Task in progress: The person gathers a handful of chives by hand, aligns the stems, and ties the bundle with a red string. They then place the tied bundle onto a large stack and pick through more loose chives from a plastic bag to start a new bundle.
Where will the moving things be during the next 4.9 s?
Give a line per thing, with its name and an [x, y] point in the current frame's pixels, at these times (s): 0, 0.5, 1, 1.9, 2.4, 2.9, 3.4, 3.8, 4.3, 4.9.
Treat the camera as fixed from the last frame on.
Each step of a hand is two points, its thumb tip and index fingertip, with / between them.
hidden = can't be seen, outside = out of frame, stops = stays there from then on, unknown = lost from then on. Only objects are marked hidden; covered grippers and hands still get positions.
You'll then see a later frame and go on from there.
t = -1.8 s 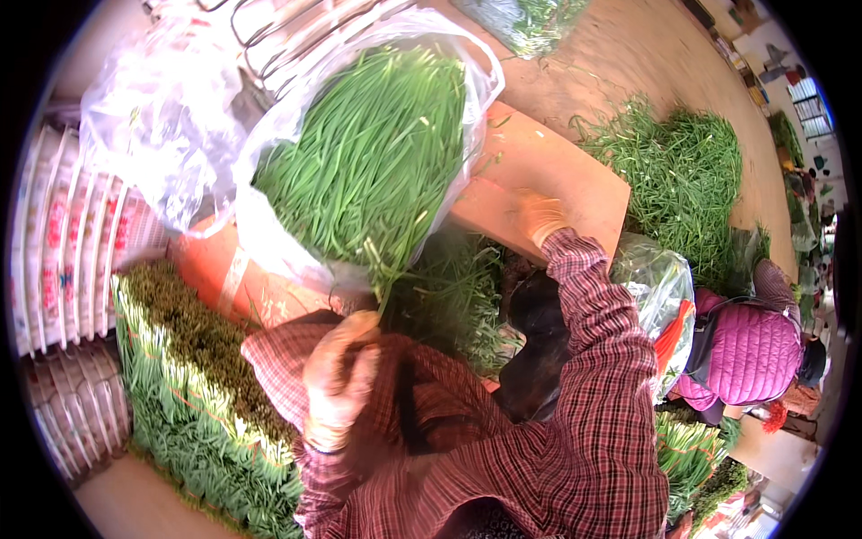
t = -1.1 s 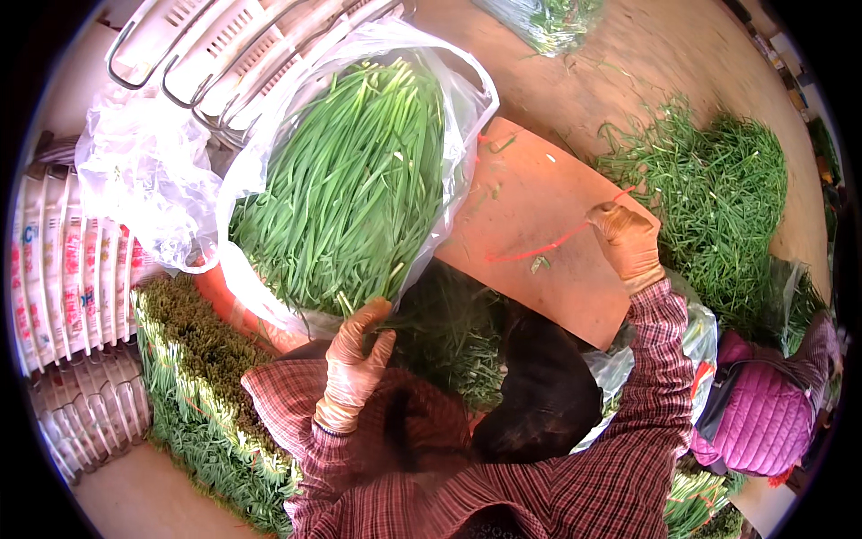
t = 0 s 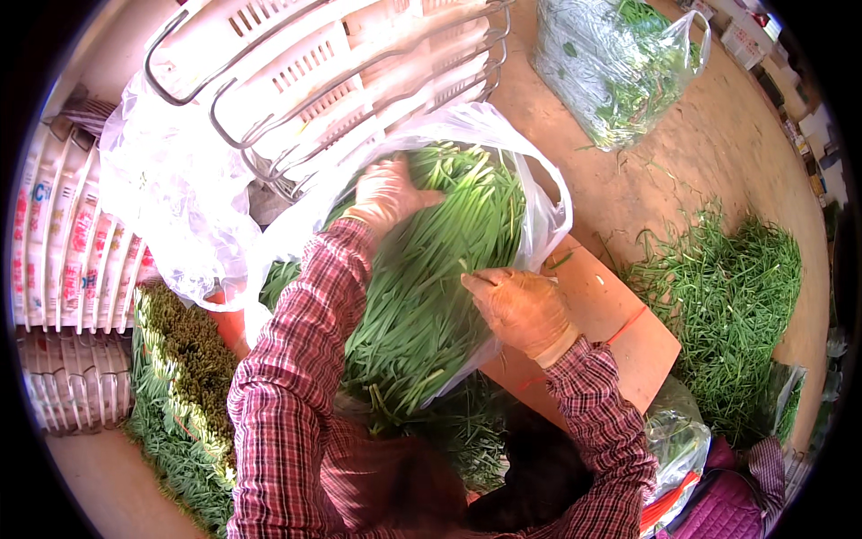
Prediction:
bunch of green chives: hidden hidden hidden hidden [441, 262] [452, 263] [446, 270] [458, 255] [440, 287] [444, 285]
left hand: [438, 202]/[398, 157] [436, 210]/[408, 175] [474, 271]/[437, 211] [455, 237]/[419, 199] [425, 234]/[402, 199] [445, 287]/[424, 214] [456, 262]/[430, 201] [488, 226]/[466, 183] [456, 295]/[458, 213] [474, 289]/[479, 195]
right hand: [485, 295]/[473, 276] [501, 270]/[497, 255] [548, 231]/[553, 217] [522, 238]/[524, 237] [495, 217]/[519, 209] [477, 216]/[486, 192] [465, 254]/[467, 219] [496, 216]/[494, 200] [458, 283]/[507, 219] [463, 274]/[483, 204]

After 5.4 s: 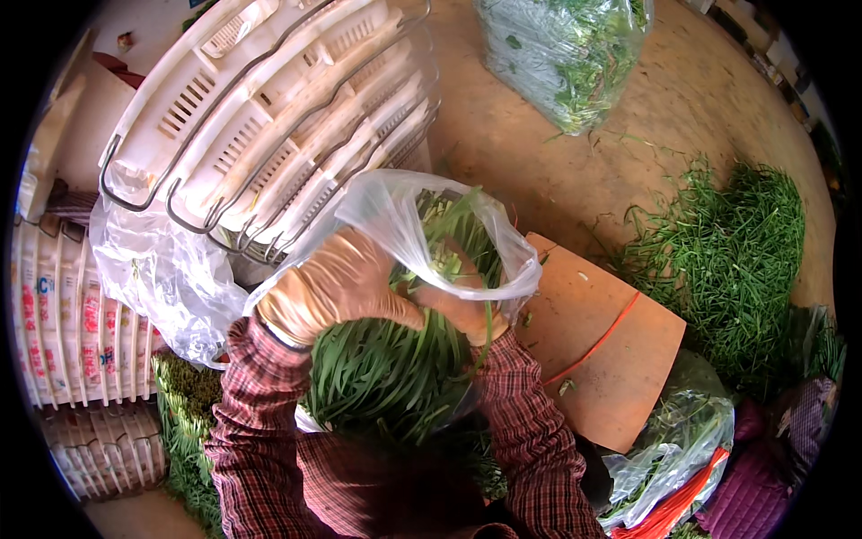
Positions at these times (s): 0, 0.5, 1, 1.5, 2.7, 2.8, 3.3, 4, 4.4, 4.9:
bunch of green chives: [415, 330] [413, 324] [408, 320] [399, 320] outside outside [491, 468] [503, 453] [522, 460] [553, 463]
left hand: [418, 322]/[421, 227] [401, 187]/[437, 168] [409, 338]/[423, 275] [363, 289]/[380, 256] [347, 385]/[394, 249] outside/[568, 420] [506, 453]/[512, 451] [522, 464]/[536, 433] [540, 467]/[548, 427] [574, 458]/[594, 438]
right hand: [408, 298]/[422, 233] [409, 350]/[398, 269] [384, 325]/[402, 248] [379, 335]/[379, 279] unknown

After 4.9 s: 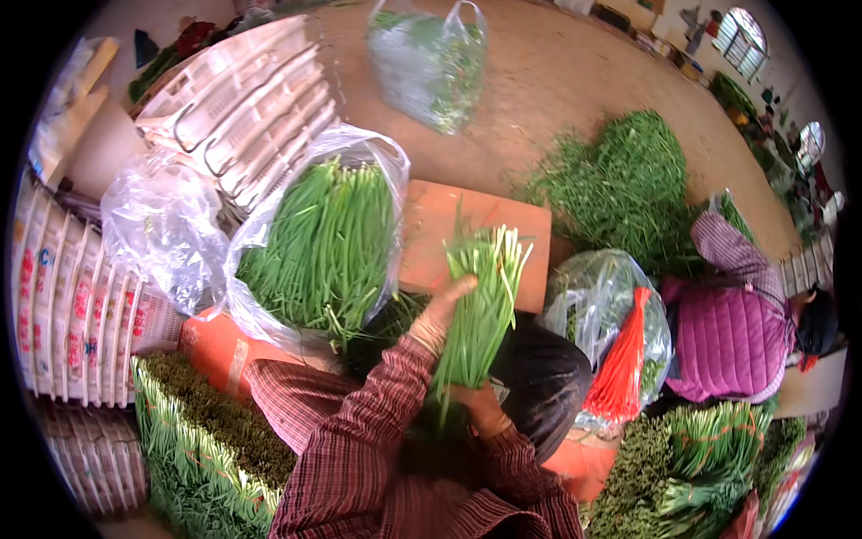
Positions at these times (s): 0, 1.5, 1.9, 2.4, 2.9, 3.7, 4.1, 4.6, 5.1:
bunch of green chives: [475, 317] [408, 312] [382, 313] [408, 322] [371, 313] [402, 353] [399, 396] [407, 393] [421, 396]
left hand: [472, 272]/[492, 272] [414, 306]/[429, 290] [388, 330]/[404, 301] [418, 363]/[431, 345] [377, 372]/[394, 360] [396, 433]/[412, 407] [399, 471]/[412, 442] [409, 466]/[415, 435] [407, 457]/[408, 417]
right hand: [449, 386]/[448, 364] [477, 431]/[470, 421] [623, 340]/[619, 319] [518, 297]/[499, 283] [506, 293]/[515, 274] [465, 271]/[444, 260] [542, 232]/[529, 237] [483, 283]/[476, 288] [510, 285]/[502, 285]

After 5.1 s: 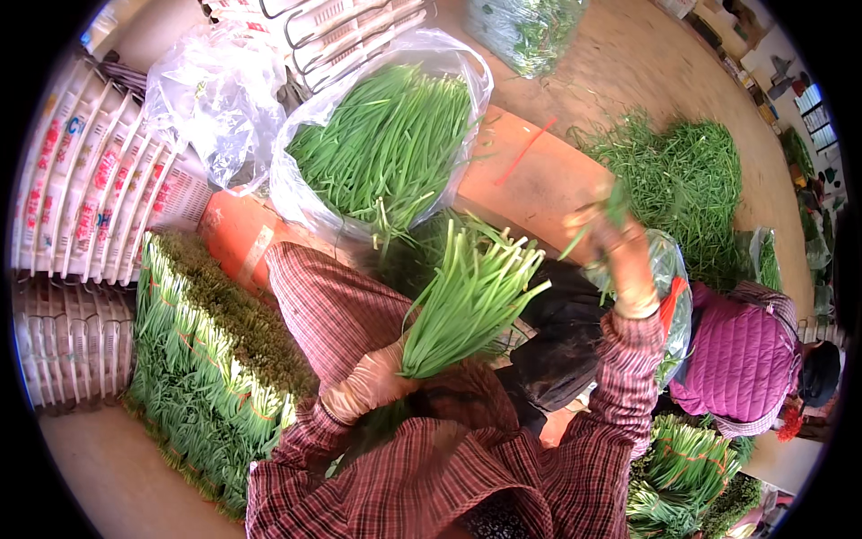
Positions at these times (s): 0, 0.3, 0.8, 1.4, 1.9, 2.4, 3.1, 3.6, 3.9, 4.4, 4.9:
bunch of green chives: [455, 310] [447, 333] [419, 347] [406, 361] [414, 360] [412, 372] [412, 372] [414, 382] [392, 356] [400, 356] [418, 369]
left hand: [424, 374]/[437, 329] [398, 372]/[401, 321] [378, 398]/[369, 347] [372, 404]/[360, 354] [361, 414]/[363, 365] [355, 416]/[372, 372] [344, 412]/[374, 372] [352, 423]/[372, 376] [367, 425]/[372, 393] [378, 431]/[386, 400] [381, 433]/[391, 408]
right hand: [587, 210]/[575, 211] [468, 304]/[494, 278] [544, 244]/[544, 243] [425, 341]/[428, 321] [443, 320]/[439, 287] [443, 305]/[440, 295] [474, 289]/[480, 248] [441, 311]/[442, 316] [481, 269]/[481, 265] [431, 304]/[439, 281] [498, 302]/[496, 292]

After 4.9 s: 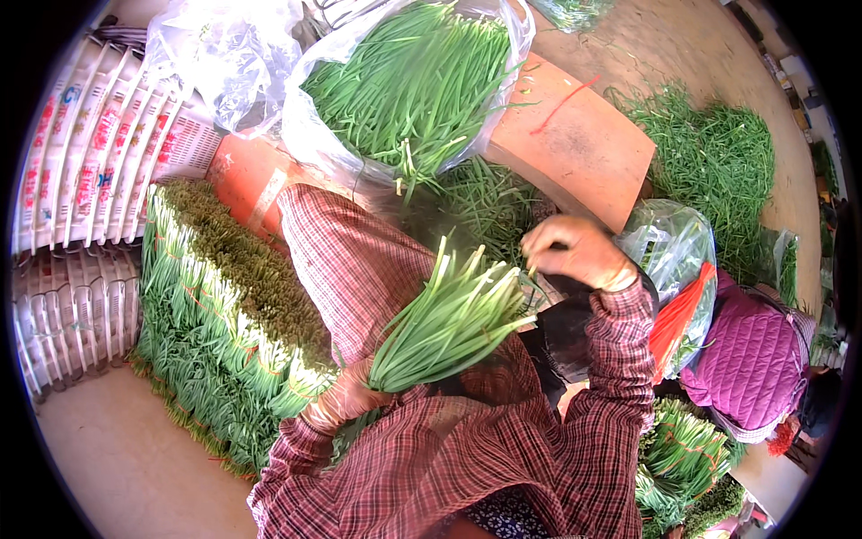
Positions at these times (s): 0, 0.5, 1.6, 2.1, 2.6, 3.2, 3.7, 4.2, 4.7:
bunch of green chives: [438, 327] [448, 342] [452, 346] [455, 346] [438, 331] [410, 304] [409, 301] [412, 310] [418, 317]
left hand: [394, 396]/[406, 369] [394, 398]/[409, 349] [386, 401]/[407, 346] [389, 397]/[409, 347] [392, 398]/[400, 359] [384, 388]/[393, 361] [370, 386]/[386, 359] [386, 398]/[397, 356] [386, 403]/[400, 359]
right hand: [534, 264]/[532, 253] [551, 261]/[543, 255] [504, 287]/[496, 279] [487, 277]/[479, 262] [520, 239]/[511, 218] [456, 265]/[471, 236] [392, 375]/[401, 371] [455, 262]/[462, 237] [463, 262]/[471, 251]

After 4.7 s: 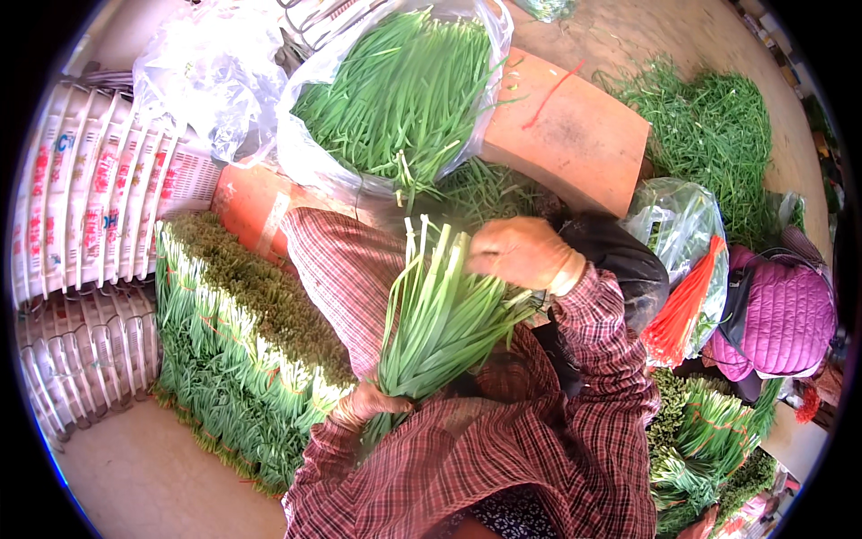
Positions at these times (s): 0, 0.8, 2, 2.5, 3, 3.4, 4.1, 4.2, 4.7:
bunch of green chives: [434, 323] [443, 327] [419, 316] [407, 309] [404, 315] [402, 314] [408, 311] [406, 316] [424, 335]
left hand: [410, 411]/[420, 367] [410, 408]/[421, 373] [390, 400]/[404, 366] [380, 396]/[398, 364] [379, 393]/[389, 369] [388, 399]/[403, 365] [392, 403]/[406, 368] [393, 405]/[407, 370] [388, 414]/[405, 379]
right hand: [471, 266]/[477, 254] [483, 201]/[478, 204] [573, 182]/[568, 181] [469, 282]/[488, 261] [486, 280]/[505, 280] [475, 289]/[471, 282] [488, 293]/[470, 276] [464, 318]/[448, 309] [584, 239]/[586, 225]

